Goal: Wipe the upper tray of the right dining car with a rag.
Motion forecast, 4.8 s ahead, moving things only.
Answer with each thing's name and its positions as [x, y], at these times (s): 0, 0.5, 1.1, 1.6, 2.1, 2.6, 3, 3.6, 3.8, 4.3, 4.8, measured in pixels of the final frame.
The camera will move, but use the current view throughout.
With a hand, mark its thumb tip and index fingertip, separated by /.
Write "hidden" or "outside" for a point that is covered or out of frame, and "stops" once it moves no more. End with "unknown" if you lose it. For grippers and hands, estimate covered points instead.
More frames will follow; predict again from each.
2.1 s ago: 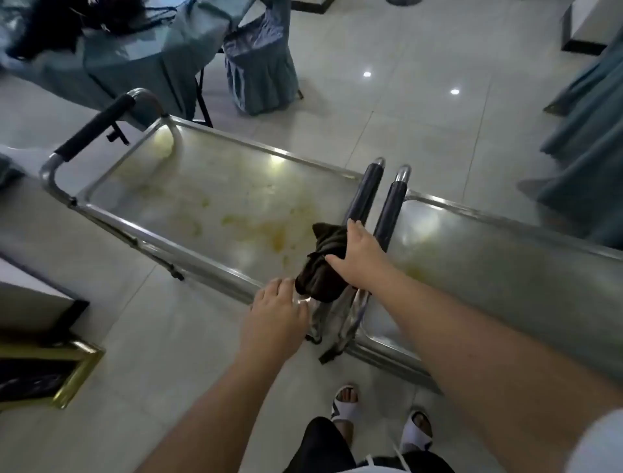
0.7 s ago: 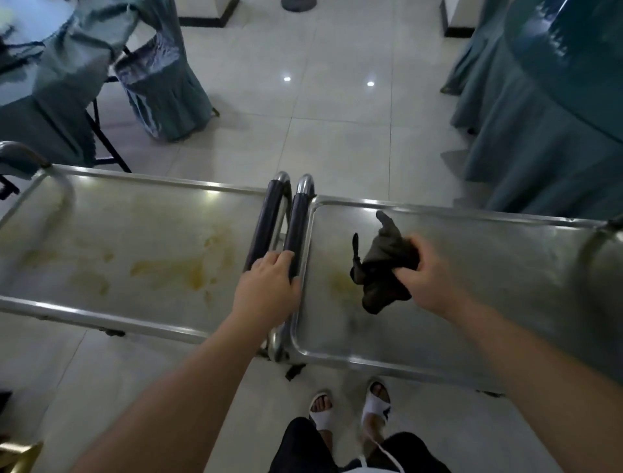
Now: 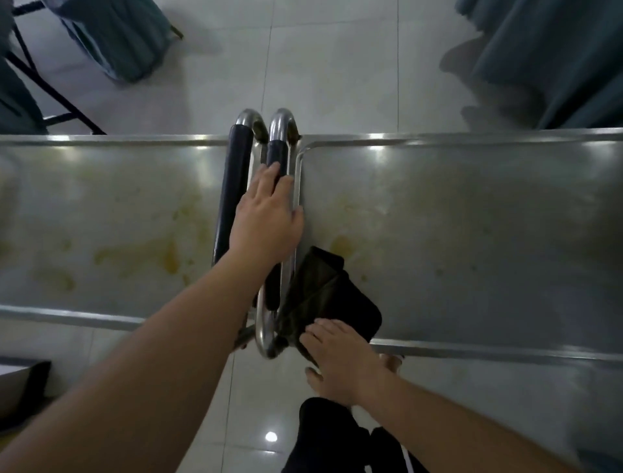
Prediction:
dark cleaning rag: [327, 302] [334, 233] [346, 197] [375, 302] [380, 163] [419, 294] [440, 242] [455, 229] [489, 314] [496, 177] [520, 236]
left hand: [298, 205]/[290, 177] [304, 199]/[283, 164] [302, 199]/[286, 161] [307, 201]/[291, 165] [310, 200]/[291, 166] [309, 200]/[290, 168] [304, 204]/[288, 170] [306, 202]/[290, 170] [310, 202]/[293, 170] [304, 202]/[286, 170] [302, 202]/[289, 166]
right hand: [309, 368]/[303, 335] [292, 256]/[297, 219] [310, 209]/[319, 182] [343, 319]/[349, 280] [349, 170]/[360, 144] [387, 312]/[395, 273] [404, 251]/[416, 220] [423, 235]/[434, 207] [453, 323]/[466, 288] [462, 177]/[479, 154] [487, 239]/[497, 212]

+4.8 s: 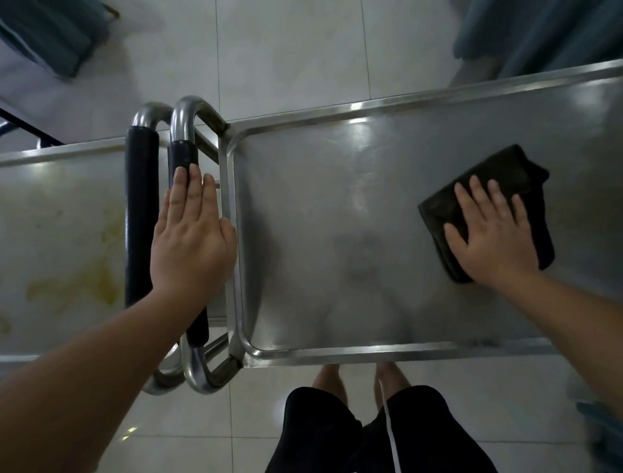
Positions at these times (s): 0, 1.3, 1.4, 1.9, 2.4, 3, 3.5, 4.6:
dark cleaning rag: [489, 215] [481, 278] [511, 263] [259, 267] [457, 211] [253, 221] [466, 149] [415, 116]
right hand: [451, 222]/[463, 188] [443, 283]/[453, 246] [472, 259]/[497, 232] [211, 289]/[213, 251] [423, 216]/[441, 183] [209, 252]/[215, 206] [431, 154]/[449, 125] [383, 103]/[407, 85]

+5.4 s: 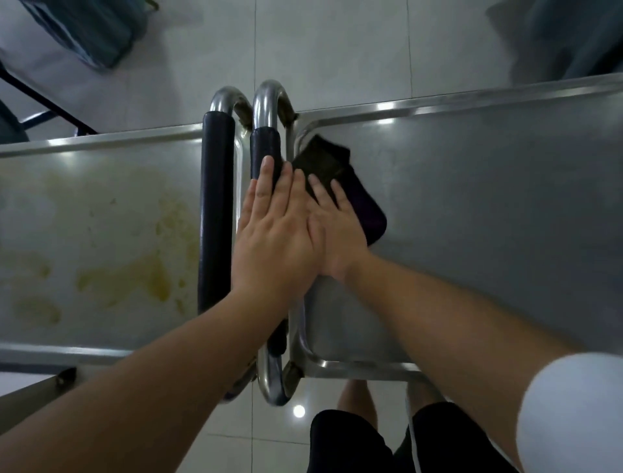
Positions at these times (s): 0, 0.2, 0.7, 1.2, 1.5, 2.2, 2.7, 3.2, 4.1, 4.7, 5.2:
dark cleaning rag: [335, 197] [342, 301] [561, 320] [565, 319] [614, 318] outside [588, 276] outside outside [514, 149] outside
left hand: [312, 209]/[292, 167] [313, 208]/[294, 165] [325, 215]/[317, 167] [409, 257]/[399, 216] [505, 269]/[482, 232] [524, 246]/[503, 208] [512, 248]/[496, 208] [521, 251]/[497, 210] [518, 253]/[489, 213] stops
right hand: [290, 234]/[293, 188] [306, 333]/[298, 293] [513, 322]/[527, 281] [515, 322]/[531, 279] [558, 324]/[572, 278] outside [550, 297]/[539, 251] outside outside [486, 176]/[469, 141] outside

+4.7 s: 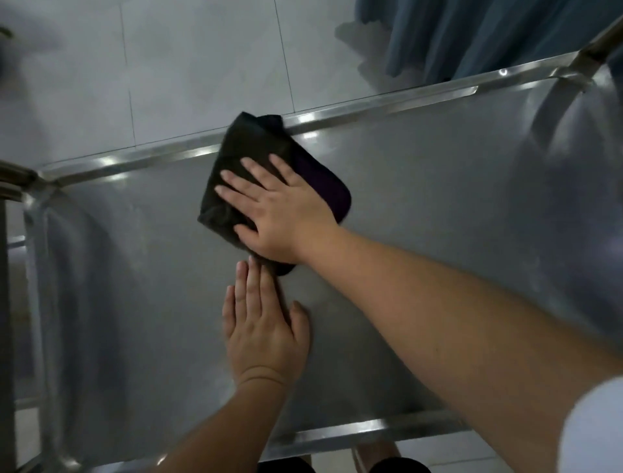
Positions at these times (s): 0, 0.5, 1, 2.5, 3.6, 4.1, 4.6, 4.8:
dark cleaning rag: [273, 189] [455, 108] [593, 132] [511, 262] [424, 208] [390, 287] [324, 159] [325, 198]
right hand: [240, 225]/[225, 185] [418, 99]/[422, 69] [565, 142]/[595, 102] [470, 280]/[485, 230] [385, 228]/[401, 180] [354, 312]/[358, 260] [291, 157]/[303, 110] [286, 217]/[302, 170]

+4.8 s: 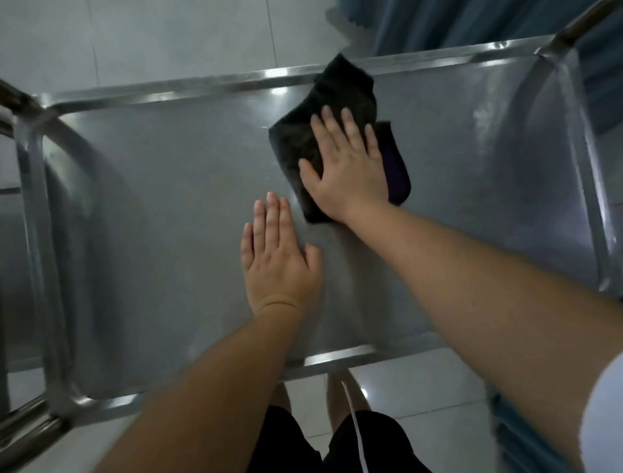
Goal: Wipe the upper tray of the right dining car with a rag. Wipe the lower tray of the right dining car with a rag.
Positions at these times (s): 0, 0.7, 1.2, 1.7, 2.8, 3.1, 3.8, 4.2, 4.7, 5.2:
dark cleaning rag: [340, 144] [338, 328] [340, 373] outside outside outside [235, 392] [202, 334] [187, 302] [277, 294]
left hand: [304, 243]/[277, 199] [197, 362]/[196, 320] [206, 409]/[205, 354] outside outside outside [175, 423]/[164, 396] [152, 350]/[141, 345] [145, 343]/[149, 350] [144, 340]/[145, 356]
right hand: [304, 159]/[318, 118] [308, 394]/[314, 318] [329, 401]/[313, 375] outside outside outside [233, 396]/[229, 374] [197, 335]/[187, 315] [164, 316]/[159, 297] [263, 299]/[268, 280]

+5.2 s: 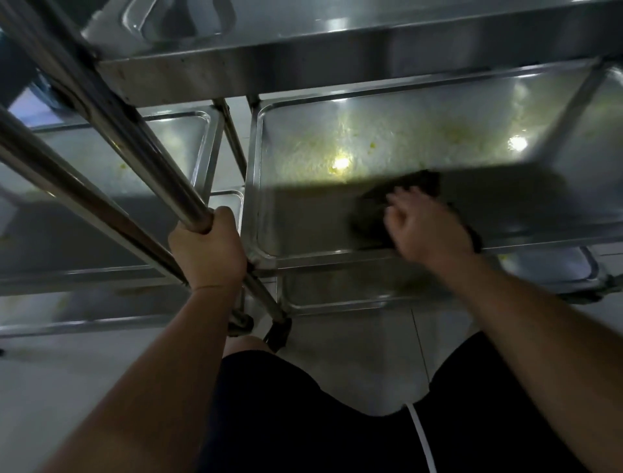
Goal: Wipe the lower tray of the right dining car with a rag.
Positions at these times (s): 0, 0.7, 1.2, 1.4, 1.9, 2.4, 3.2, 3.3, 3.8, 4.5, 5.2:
dark cleaning rag: [409, 213] [280, 206] [478, 177] [409, 173] [278, 215] [439, 206] [431, 215] [480, 209] outside outside [574, 161]
left hand: [222, 212]/[216, 237] [223, 212]/[222, 235] [223, 215]/[225, 236] [220, 216]/[221, 240] [224, 212]/[223, 235] [223, 213]/[225, 234] [356, 305]/[346, 294] [407, 278]/[401, 265] [495, 203]/[470, 184] [490, 212]/[463, 184] [485, 214]/[460, 185]
right hand: [391, 210]/[391, 201] [237, 204]/[254, 189] [447, 156]/[470, 164] [377, 156]/[401, 162] [232, 229]/[233, 210] [407, 211]/[406, 195] [398, 223]/[392, 202] [448, 215]/[438, 194] [591, 192]/[585, 177] outside [546, 164]/[533, 150]

